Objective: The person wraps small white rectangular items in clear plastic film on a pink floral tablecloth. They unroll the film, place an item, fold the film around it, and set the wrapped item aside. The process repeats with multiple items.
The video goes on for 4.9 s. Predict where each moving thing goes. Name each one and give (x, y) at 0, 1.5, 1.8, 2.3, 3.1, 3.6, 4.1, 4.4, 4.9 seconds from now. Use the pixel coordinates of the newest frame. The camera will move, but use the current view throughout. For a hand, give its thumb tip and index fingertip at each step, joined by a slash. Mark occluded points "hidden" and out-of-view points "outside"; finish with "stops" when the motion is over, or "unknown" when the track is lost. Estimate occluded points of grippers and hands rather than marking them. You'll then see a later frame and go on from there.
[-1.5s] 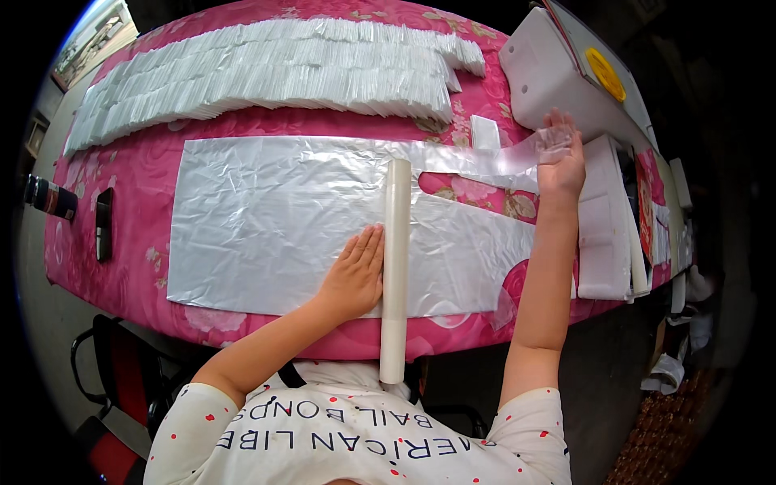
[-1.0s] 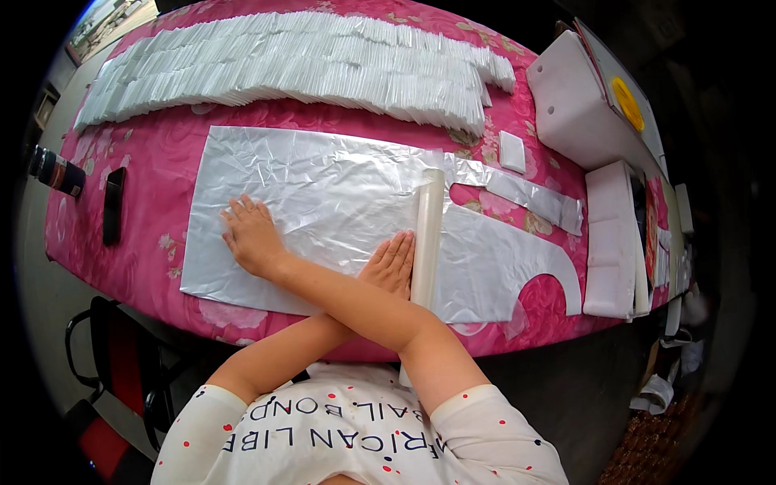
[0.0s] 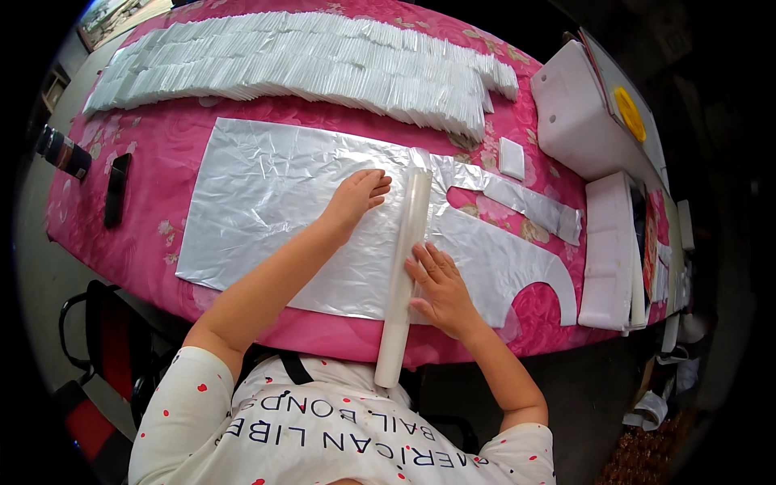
white plastic pipe: (405, 276) (221, 242) (266, 254) (317, 298) (311, 310) (311, 321) (354, 312) (349, 263) (345, 268)
translucent plastic apron sheet: (303, 212) (222, 213) (274, 222) (334, 275) (330, 285) (373, 266) (397, 245) (372, 231) (366, 230)
left hand: (372, 168)/(380, 174) (192, 328)/(243, 318) (235, 347)/(280, 337) (279, 334)/(286, 349) (282, 354)/(283, 358) (272, 366)/(276, 360) (284, 337)/(290, 307) (338, 302)/(355, 275) (348, 364)/(361, 312)
right hand: (404, 298)/(404, 257) (215, 183)/(226, 180) (262, 198)/(277, 182) (382, 201)/(391, 194) (381, 231)/(383, 228) (455, 204)/(462, 195) (457, 184)/(465, 180) (411, 173)/(417, 168) (381, 228)/(385, 199)

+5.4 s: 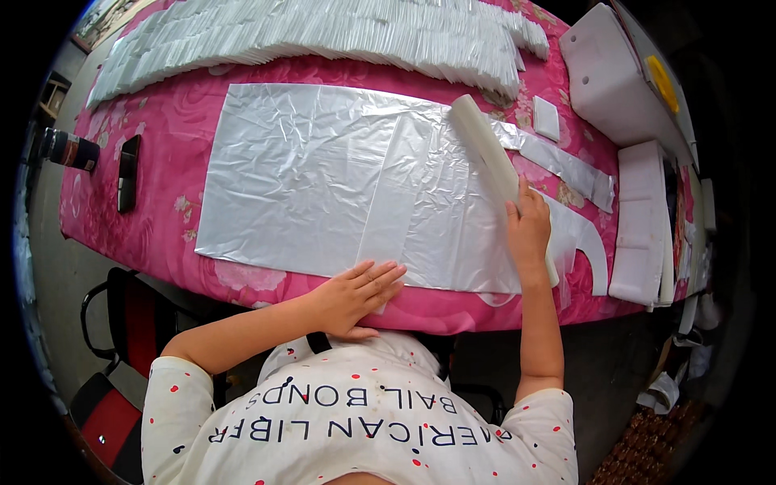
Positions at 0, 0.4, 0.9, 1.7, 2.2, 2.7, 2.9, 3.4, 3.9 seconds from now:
white plastic pipe: (509, 186) (394, 258) (392, 139) stops
translucent plastic apron sheet: (390, 212) (386, 212) (386, 224) (384, 232) (386, 234) (382, 236) (383, 240) (380, 262) (387, 208)
left hand: (379, 334)/(398, 282) (377, 320)/(400, 294) (371, 324)/(397, 305) (359, 332)/(387, 301) (359, 334)/(387, 302) (355, 327)/(377, 305) (358, 326)/(378, 310) (356, 287)/(375, 256) (368, 252)/(364, 209)
right hand: (503, 207)/(514, 178) (414, 267)/(398, 242) (411, 152)/(398, 125) (435, 410)/(428, 392) (433, 399)/(431, 389) (442, 378)/(433, 359) (416, 296)/(395, 277) (398, 272)/(385, 258) (396, 226)/(400, 243)

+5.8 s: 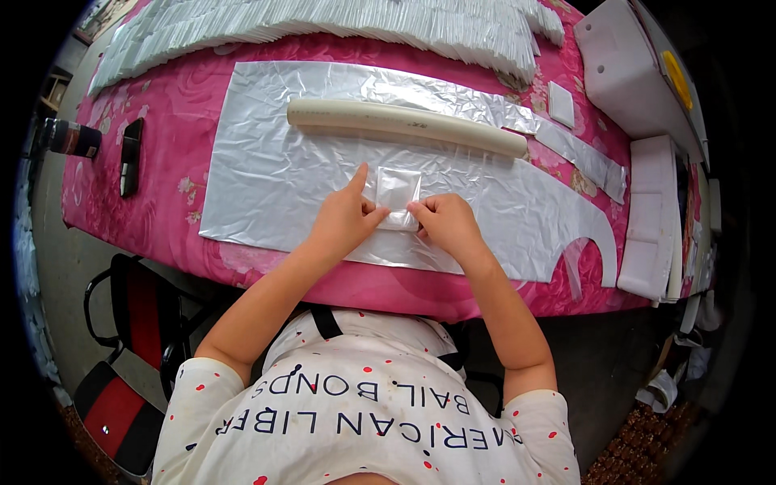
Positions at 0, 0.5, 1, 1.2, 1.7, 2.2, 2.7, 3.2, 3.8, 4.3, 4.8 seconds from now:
white plastic pipe: (409, 122) (409, 122) (409, 122) (409, 122) (409, 122) (409, 122) (403, 134) (433, 200) (459, 211) stops
translucent plastic apron sheet: (398, 198) (406, 202) (402, 228) (363, 290) (472, 178) (557, 100) stops
translucent plastic apron sheet: (352, 160) (352, 160) (352, 160) (352, 160) (352, 160) (352, 160) (352, 160) (352, 160) (490, 198) (447, 179) (361, 176)
left hand: (382, 210)/(362, 166) (421, 242)/(405, 175) (406, 282)/(403, 207) (359, 311)/(372, 261) (344, 256)/(356, 230) (370, 265)/(382, 246) (395, 233)/(408, 189) (446, 266)/(454, 226) (464, 276)/(476, 222) (471, 271)/(481, 219) (316, 174)/(316, 165)
right hand: (411, 205)/(414, 221) (410, 208)/(413, 224) (435, 255)/(441, 250) (415, 276)/(417, 260) (486, 185)/(492, 187) (565, 122)/(564, 107) (472, 183)/(480, 157) (519, 235)/(533, 208) (586, 228)/(594, 223) (537, 221)/(541, 222) (442, 298)/(468, 283)

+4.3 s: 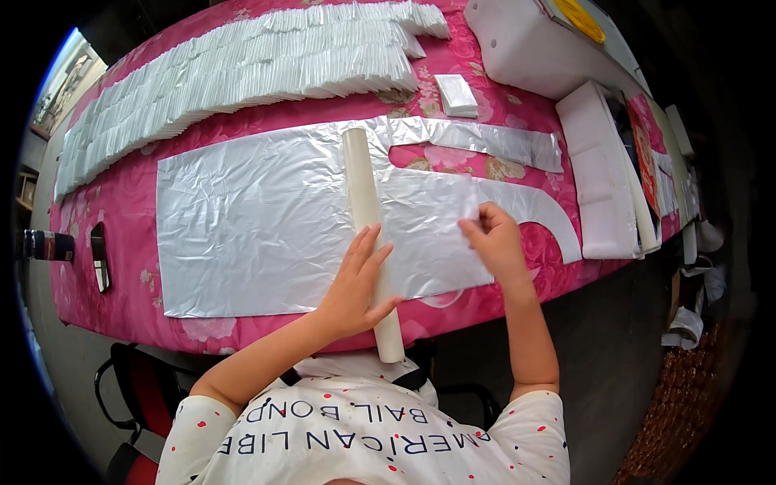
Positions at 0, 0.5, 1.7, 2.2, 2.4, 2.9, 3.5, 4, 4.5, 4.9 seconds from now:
white plastic pipe: (371, 242) (365, 244) (379, 248) (379, 248) (379, 248) (379, 240) (374, 247) (377, 247) (233, 256) (188, 262)
translucent plastic apron sheet: (339, 218) (297, 228) (294, 219) (305, 215) (305, 217) (300, 205) (272, 222) (274, 220) (259, 222) (221, 234)
left hand: (395, 297)/(389, 245) (242, 243)/(243, 234) (363, 262)/(359, 220) (363, 263)/(359, 221) (366, 263)/(361, 222) (369, 260)/(362, 220) (346, 232)/(344, 196) (323, 138)/(345, 148) (172, 261)/(190, 245) (209, 335)/(175, 313)
right hand: (457, 226)/(464, 225) (370, 330)/(392, 310) (371, 191)/(379, 200) (523, 119)/(515, 109) (577, 128)/(567, 111) (199, 198)/(196, 186) (282, 268)/(274, 230) (391, 257)/(379, 219) (228, 306)/(213, 277) (195, 269)/(178, 244)

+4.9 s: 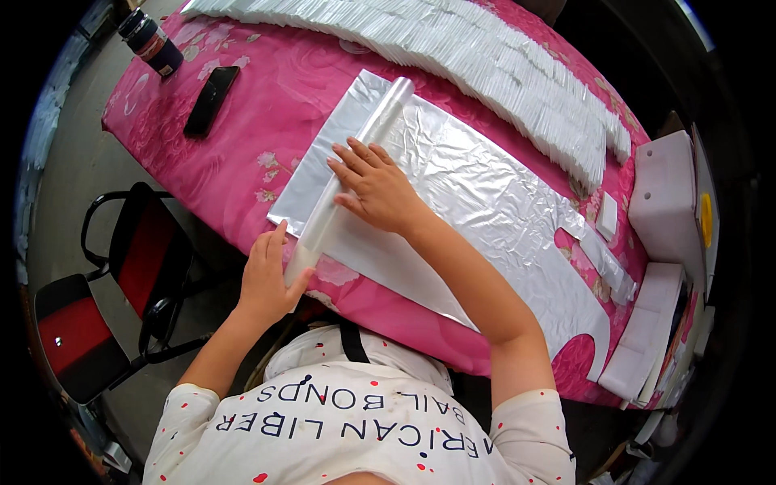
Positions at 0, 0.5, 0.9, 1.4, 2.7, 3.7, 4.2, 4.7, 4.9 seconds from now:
white plastic pipe: (341, 187) (335, 195) (408, 216) (396, 279) (446, 325) (465, 262) (564, 268) (491, 255) (506, 204)
translucent plastic apron sheet: (349, 172) (350, 163) (437, 179) (425, 256) (487, 250) (481, 235) (476, 249) (458, 270) (458, 267)
left hand: (305, 267)/(282, 221) (292, 284)/(325, 260) (367, 270)/(366, 256) (361, 322)/(358, 319) (377, 318)/(392, 290) (425, 351)/(447, 304) (419, 340)/(455, 305) (419, 359)/(451, 328) (411, 347)/(441, 330)
right hand: (337, 197)/(333, 159) (338, 148)/(359, 129) (396, 194)/(412, 183) (521, 224)/(518, 216) (567, 223)/(562, 225) (484, 274)/(496, 248) (557, 288)/(569, 276) (504, 277)/(513, 255) (517, 223)/(525, 203)

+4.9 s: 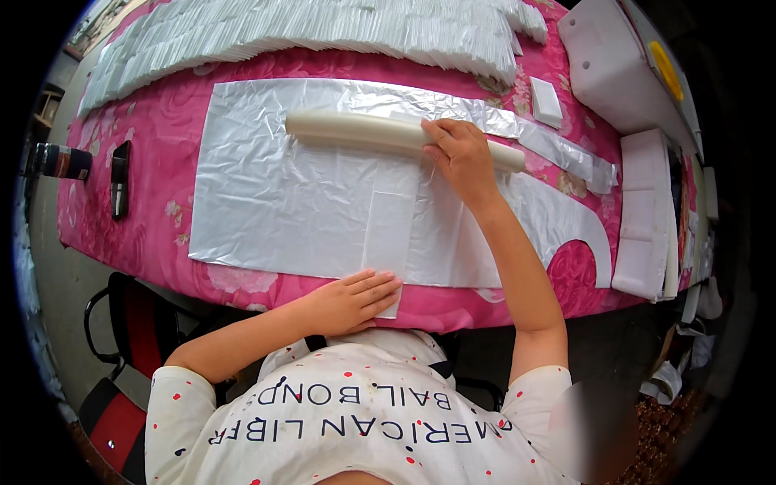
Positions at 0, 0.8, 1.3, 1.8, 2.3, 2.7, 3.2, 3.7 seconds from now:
translucent plastic apron sheet: (389, 224) (388, 253) (400, 188) (400, 186) (399, 187) (391, 243) (396, 210) (396, 211)
left hand: (374, 324)/(396, 296) (357, 279)/(385, 243) (372, 224)/(371, 189) (398, 257)/(393, 204) (377, 221)/(393, 192) (360, 267)/(386, 246) (377, 229)/(364, 184) (377, 227)/(364, 177)
right hand: (430, 152)/(428, 127) (407, 257)/(392, 241) (409, 209)/(410, 224) (405, 216)/(414, 210) (420, 210)/(405, 186) (409, 259)/(399, 246) (409, 216)/(415, 232) (406, 216)/(414, 232)

